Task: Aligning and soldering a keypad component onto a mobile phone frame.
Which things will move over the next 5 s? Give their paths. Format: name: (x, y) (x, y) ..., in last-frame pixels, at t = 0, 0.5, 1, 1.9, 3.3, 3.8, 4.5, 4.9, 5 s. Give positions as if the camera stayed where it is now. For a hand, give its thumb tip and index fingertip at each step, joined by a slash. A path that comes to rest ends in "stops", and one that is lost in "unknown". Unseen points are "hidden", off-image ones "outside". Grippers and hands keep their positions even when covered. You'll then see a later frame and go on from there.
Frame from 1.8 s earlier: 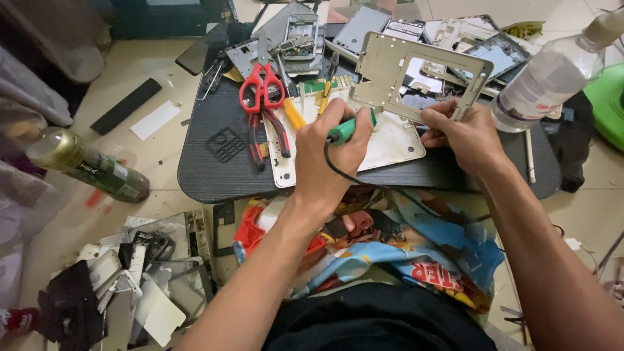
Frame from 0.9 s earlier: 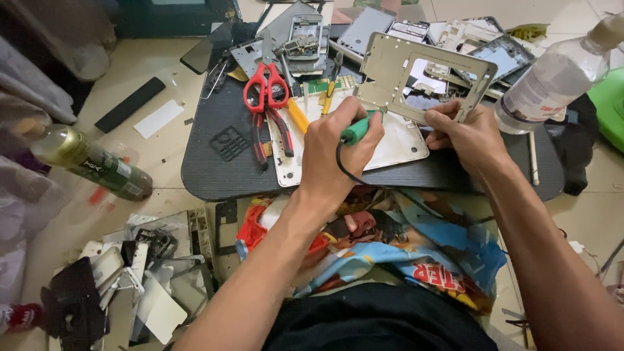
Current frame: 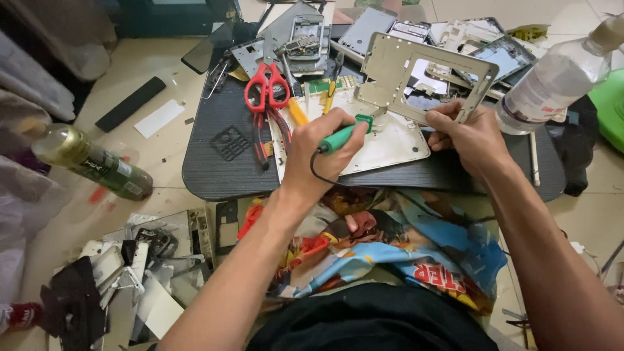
green soldering iron: (351, 132) (357, 131) (357, 131) (342, 131) (333, 128) (356, 134) (344, 129) (349, 138) (343, 130)
left hand: (367, 123)/(356, 134) (373, 121)/(360, 135) (372, 117)/(361, 138) (339, 119)/(345, 137) (337, 112)/(339, 135) (376, 127)/(361, 142) (351, 114)/(348, 135) (364, 139)/(356, 148) (352, 117)/(343, 139)

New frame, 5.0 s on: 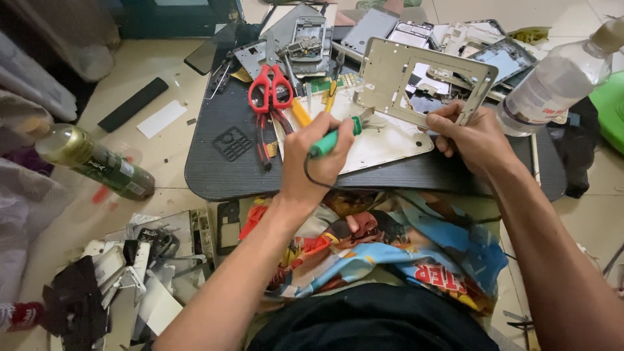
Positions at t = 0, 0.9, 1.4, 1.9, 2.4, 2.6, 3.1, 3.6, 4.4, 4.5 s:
green soldering iron: (343, 132) (348, 147) (334, 129) (345, 141) (322, 122) (329, 128) (338, 133) (326, 129) (314, 127) (314, 128)
left hand: (352, 119)/(344, 140) (357, 147)/(346, 156) (335, 113)/(340, 133) (362, 147)/(352, 144) (318, 108)/(321, 126) (338, 117)/(337, 132) (350, 135)/(342, 135) (335, 115)/(332, 134) (313, 108)/(321, 135) (312, 108)/(322, 134)

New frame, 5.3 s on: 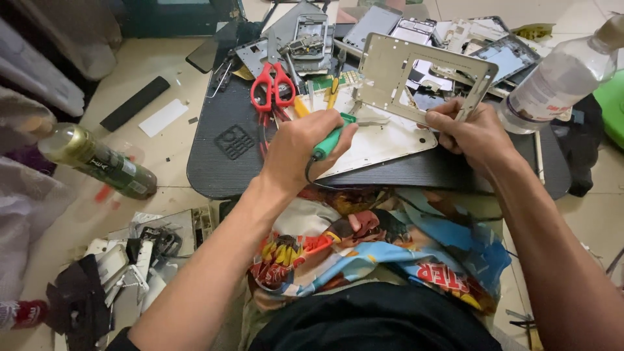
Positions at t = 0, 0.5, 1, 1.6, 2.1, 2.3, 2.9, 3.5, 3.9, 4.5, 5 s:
green soldering iron: (338, 131) (311, 120) (334, 137) (328, 133) (322, 125) (317, 121) (331, 134) (313, 116) (327, 132) (316, 117) (332, 131)
left hand: (357, 127)/(341, 138) (309, 106)/(315, 124) (348, 139)/(344, 140) (341, 130)/(336, 133) (335, 126)/(332, 123) (321, 106)/(322, 122) (343, 143)/(349, 132) (320, 104)/(317, 111) (340, 131)/(341, 124) (328, 107)/(323, 114) (342, 137)/(347, 130)

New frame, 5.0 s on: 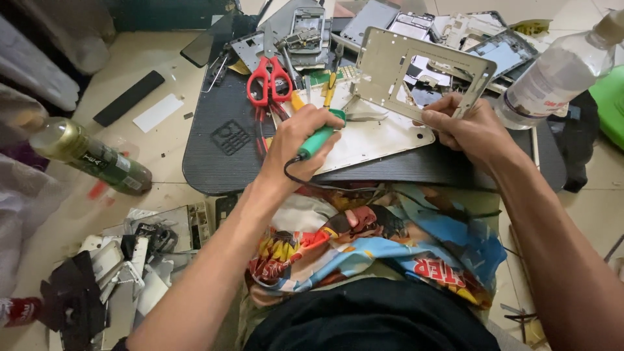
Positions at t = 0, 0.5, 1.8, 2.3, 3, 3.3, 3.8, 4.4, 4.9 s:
green soldering iron: (329, 127) (323, 110) (301, 120) (306, 121) (290, 118) (296, 119) (306, 116) stops
beige device frame with rectangular cutout: (422, 77) (423, 75) (424, 99) (420, 112) (435, 86) (429, 115) (422, 120) (429, 161) (412, 142)
left hand: (338, 132)/(344, 126) (340, 107)/(332, 101) (307, 111)/(303, 119) (314, 105)/(309, 117) (285, 101)/(289, 115) (291, 106)/(293, 118) (306, 101)/(304, 114) (290, 99)/(294, 114) (296, 102)/(298, 115)
right hand: (426, 116)/(426, 111) (425, 115)/(427, 110) (459, 94)/(437, 128) (484, 92)/(461, 99) (485, 102)/(487, 101) (460, 140)/(494, 105) (395, 118)/(445, 75) (421, 114)/(425, 126) (448, 139)/(446, 140)

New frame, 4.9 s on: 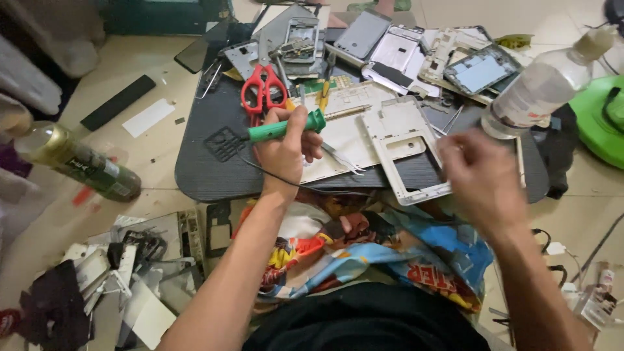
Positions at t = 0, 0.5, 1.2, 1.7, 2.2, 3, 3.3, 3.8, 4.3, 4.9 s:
green soldering iron: (306, 123) (308, 123) (306, 125) (305, 124) (307, 123) (320, 128) (320, 128) (326, 131) (333, 131) (347, 148)
beige device frame with rectangular cutout: (409, 149) (416, 144) (414, 143) (424, 129) (451, 114) (436, 78) stops
left hand: (300, 109)/(301, 121) (304, 108)/(304, 124) (304, 110)/(304, 124) (302, 107)/(302, 124) (302, 106)/(303, 121) (325, 116)/(323, 128) (325, 116)/(323, 128) (334, 119)/(331, 129) (346, 115)/(341, 129) (356, 150)/(353, 147)
right hand: (444, 147)/(441, 148) (429, 186)/(432, 174) (431, 159)/(413, 171) (436, 151)/(420, 157) (455, 141)/(454, 140) (441, 114)/(447, 105) (415, 122)/(446, 101) (414, 123)/(420, 126) stops

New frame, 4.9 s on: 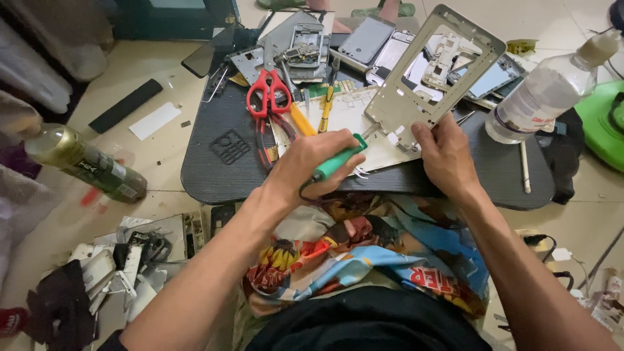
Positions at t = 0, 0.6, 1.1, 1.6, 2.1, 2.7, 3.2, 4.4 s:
green soldering iron: (349, 151) (330, 134) (340, 148) (339, 137) (343, 145) (336, 128) (345, 141) (324, 135)
left hand: (358, 154)/(355, 151) (342, 120)/(336, 134) (349, 154)/(356, 144) (357, 133)/(347, 130) (356, 152)/(353, 135) (354, 123)/(341, 121) (361, 145)/(357, 125) (337, 128)/(330, 125)

